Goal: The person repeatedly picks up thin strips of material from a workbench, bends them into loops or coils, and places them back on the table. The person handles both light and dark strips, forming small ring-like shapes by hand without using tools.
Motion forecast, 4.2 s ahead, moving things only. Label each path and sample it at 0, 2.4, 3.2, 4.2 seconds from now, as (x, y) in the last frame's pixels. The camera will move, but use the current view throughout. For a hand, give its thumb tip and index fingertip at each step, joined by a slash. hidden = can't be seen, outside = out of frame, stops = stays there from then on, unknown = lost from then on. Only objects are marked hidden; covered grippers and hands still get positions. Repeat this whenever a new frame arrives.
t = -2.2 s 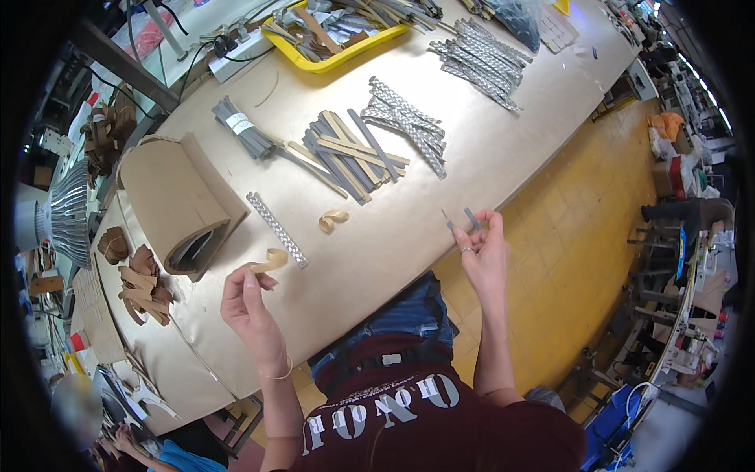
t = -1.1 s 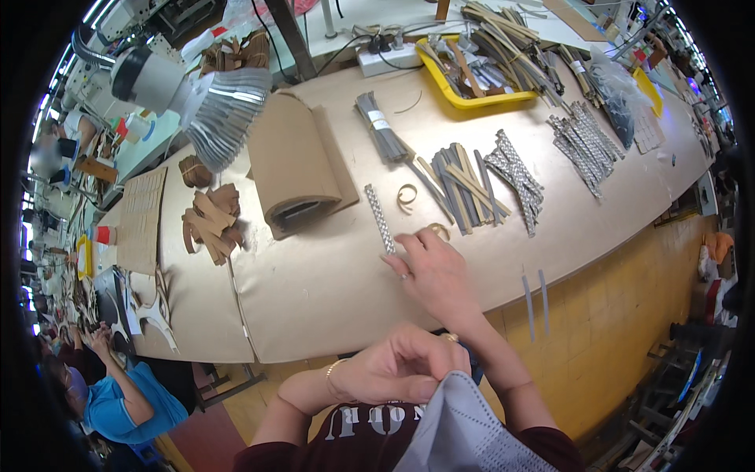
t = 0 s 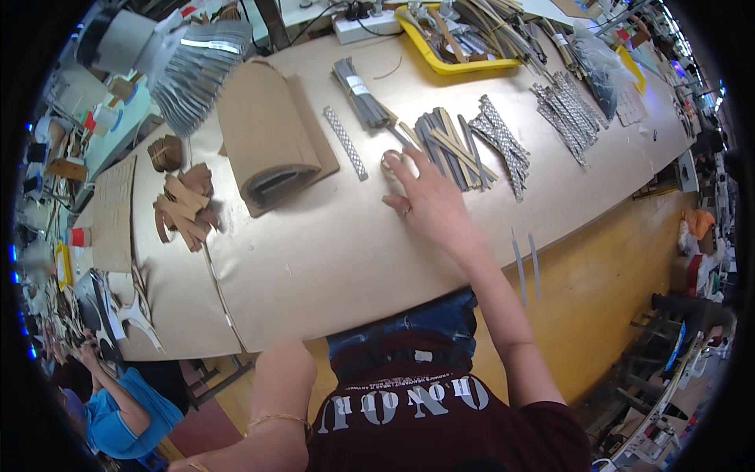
gray strip: hidden hidden (416, 227) (398, 219)
tan paper curl: (390, 162) (306, 228) stops
right hand: (390, 192)/(393, 162) (516, 148)/(524, 143) (441, 238)/(445, 231) (431, 276)/(429, 271)

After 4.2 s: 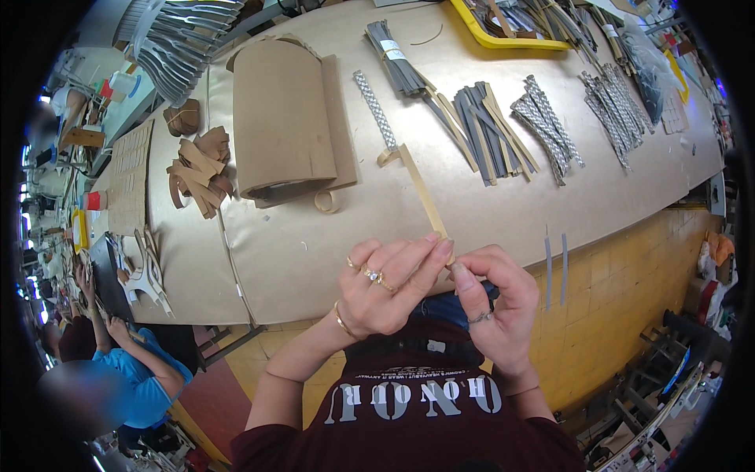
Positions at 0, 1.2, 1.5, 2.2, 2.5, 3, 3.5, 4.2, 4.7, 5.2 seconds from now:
gray strip: (427, 203) (425, 202) (436, 263) (445, 292) (610, 239) (580, 244) (583, 254) stops
gray strip: hidden hidden hidden hidden hidden hidden hidden (471, 196) (445, 209) (430, 206)
tan paper curl: hidden hidden hidden (404, 239) (350, 213) (400, 236) (351, 190) (396, 226) stops
left hand: (428, 267)/(444, 242) (423, 258)/(442, 237) (421, 263)/(432, 252) (342, 200)/(358, 208) (322, 195)/(335, 201) (375, 218)/(386, 233) (350, 208)/(352, 207) (421, 230)/(421, 202) (440, 244)/(451, 217) (434, 248)/(450, 219)
right hand: (456, 272)/(455, 265) (453, 264)/(453, 259) (436, 274)/(446, 268) (494, 340)/(504, 329) (604, 242)/(599, 229) (574, 231)/(607, 218) (565, 213)/(586, 205) (499, 218)/(504, 215) (451, 270)/(454, 260) (456, 260)/(455, 254)

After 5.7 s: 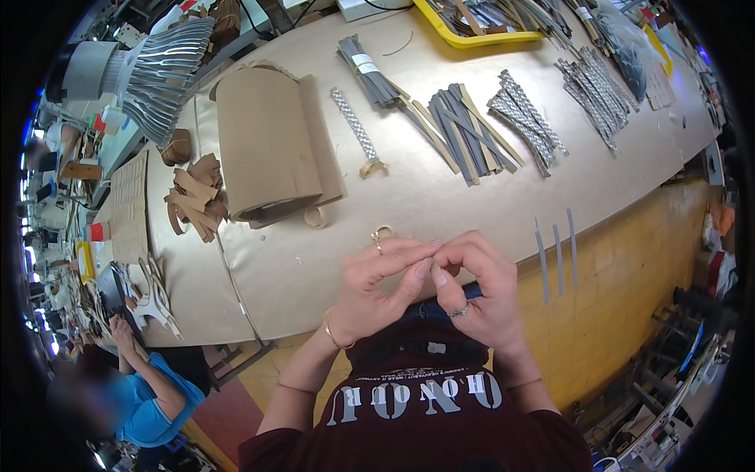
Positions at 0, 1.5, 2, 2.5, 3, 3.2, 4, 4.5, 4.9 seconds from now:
gray strip: (432, 262) (515, 269) stops
gray strip: hidden hidden hidden (445, 198) (423, 236) (420, 234) (282, 215) (415, 294) (503, 272)
tan paper curl: hidden hidden hidden hidden hidden hidden (384, 226) (426, 161) (426, 161)
left hand: (419, 269)/(435, 246) (506, 293)/(518, 246) (460, 261)/(466, 226) (410, 217)/(407, 190) (422, 261)/(426, 248) (423, 266)/(431, 253) (226, 222)/(231, 208) (404, 285)/(404, 285) (474, 263)/(483, 223)
right hand: (437, 270)/(440, 266) (522, 281)/(531, 270) (483, 148)/(490, 139) (468, 219)/(469, 223) (442, 275)/(442, 267) (444, 270)/(442, 261) (436, 239)/(437, 234) (437, 255)/(446, 242) (502, 283)/(491, 288)

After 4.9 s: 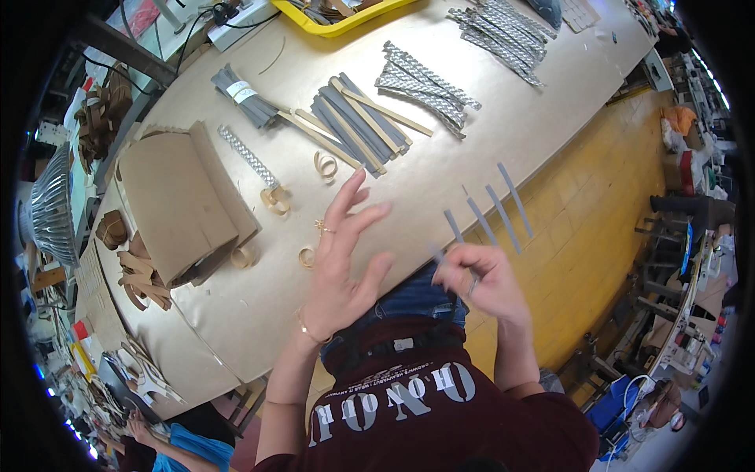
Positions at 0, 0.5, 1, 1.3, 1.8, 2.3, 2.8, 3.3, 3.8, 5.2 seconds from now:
gray strip with loose thread: (484, 224) (484, 224) (484, 224) (484, 224) (484, 224) (484, 224) (484, 224) (488, 201) (461, 204) (474, 219)
gray strip: (516, 199) (516, 199) (516, 199) (516, 199) (516, 199) (516, 199) (516, 199) (516, 199) (516, 199) (488, 178)
gray strip: (440, 256) (468, 237) hidden hidden hidden hidden hidden hidden hidden hidden
left hand: (400, 259)/(392, 217) (465, 267)/(470, 218) (438, 249)/(463, 213) (439, 251)/(463, 214) (427, 254)/(456, 214) (435, 254)/(455, 214) (440, 256)/(454, 216) (431, 243)/(445, 210) (459, 253)/(456, 189) (467, 241)/(466, 178)
right hand: (441, 268)/(433, 275) (468, 233)/(472, 242) (434, 259)/(432, 243) (429, 257)/(421, 251) (457, 234)/(448, 232) (549, 235)/(546, 240) (468, 230)/(470, 231) (490, 226)/(480, 250) (454, 214)/(454, 236) (478, 192)/(479, 218)

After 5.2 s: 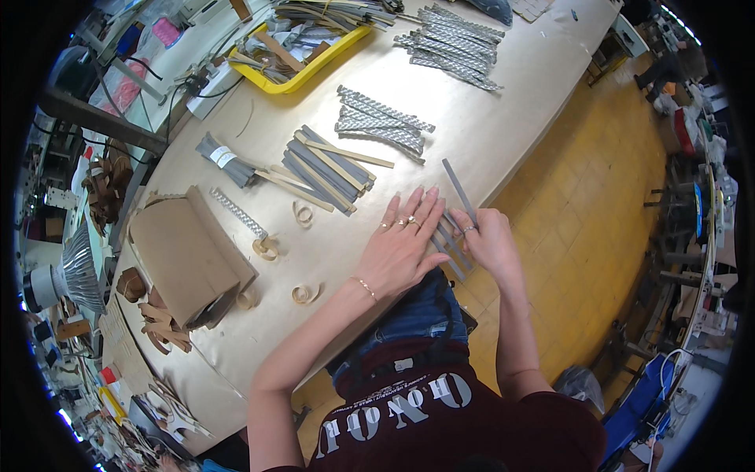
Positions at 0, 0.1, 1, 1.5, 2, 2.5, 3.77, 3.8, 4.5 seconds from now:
gray strip: (460, 194) (458, 194) (478, 236) (463, 219) stops
gray strip: hidden hidden hidden hidden (291, 279) (293, 238) (289, 301) (290, 300) (261, 302)
gray strip with tan backing: hidden hidden hidden hidden (310, 257) (315, 218) (287, 213) stops
left hand: (448, 258)/(437, 198) (452, 258)/(442, 200) (470, 257)/(464, 198) (375, 236)/(371, 217) (290, 265)/(294, 244) (284, 245)/(275, 227) (324, 293)/(311, 273) (326, 295)/(313, 276) (275, 297)/(278, 285)
right hand: (452, 209)/(460, 234) (453, 211)/(463, 233) (470, 217)/(481, 249) (375, 157)/(385, 146) (344, 273)/(347, 275) (354, 226)/(362, 221) (334, 287)/(333, 281) (334, 287)/(333, 282) (320, 292)/(318, 283)

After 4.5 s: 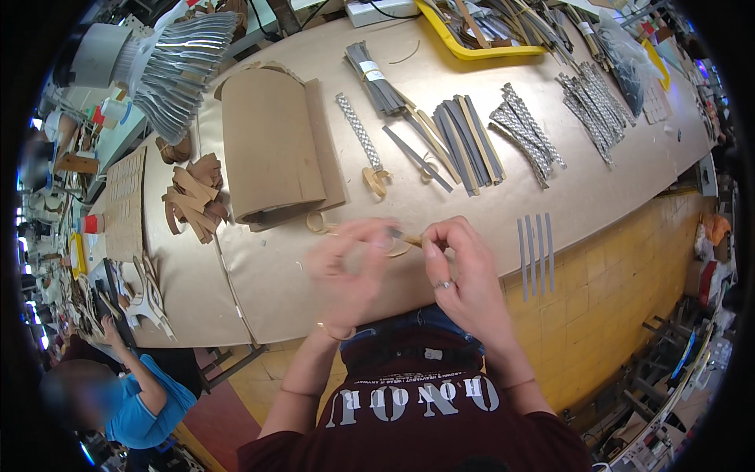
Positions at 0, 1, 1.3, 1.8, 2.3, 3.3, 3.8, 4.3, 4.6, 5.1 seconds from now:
gray strip: (395, 234) (471, 314) (565, 255) (557, 235) (562, 250) stops
gray strip with tan backing: (418, 159) (418, 159) (418, 159) (418, 159) (417, 159) (397, 220) (402, 222) (442, 251) (434, 256) (437, 251)
tan paper curl: (413, 240) (377, 220) stops
left hand: (379, 234)/(387, 224) (450, 308)/(461, 298) (431, 264)/(438, 223) (424, 271)/(428, 235) (412, 269)/(416, 245) (418, 250)/(432, 212) (420, 251)/(434, 212) (424, 266)/(434, 245) stops
right hand: (427, 251)/(428, 242) (469, 308)/(452, 319) (561, 234)/(556, 244) (560, 230)/(567, 257) (441, 189)/(448, 191) (438, 279)/(435, 269) (443, 275)/(439, 269) (443, 264)/(446, 254) stops

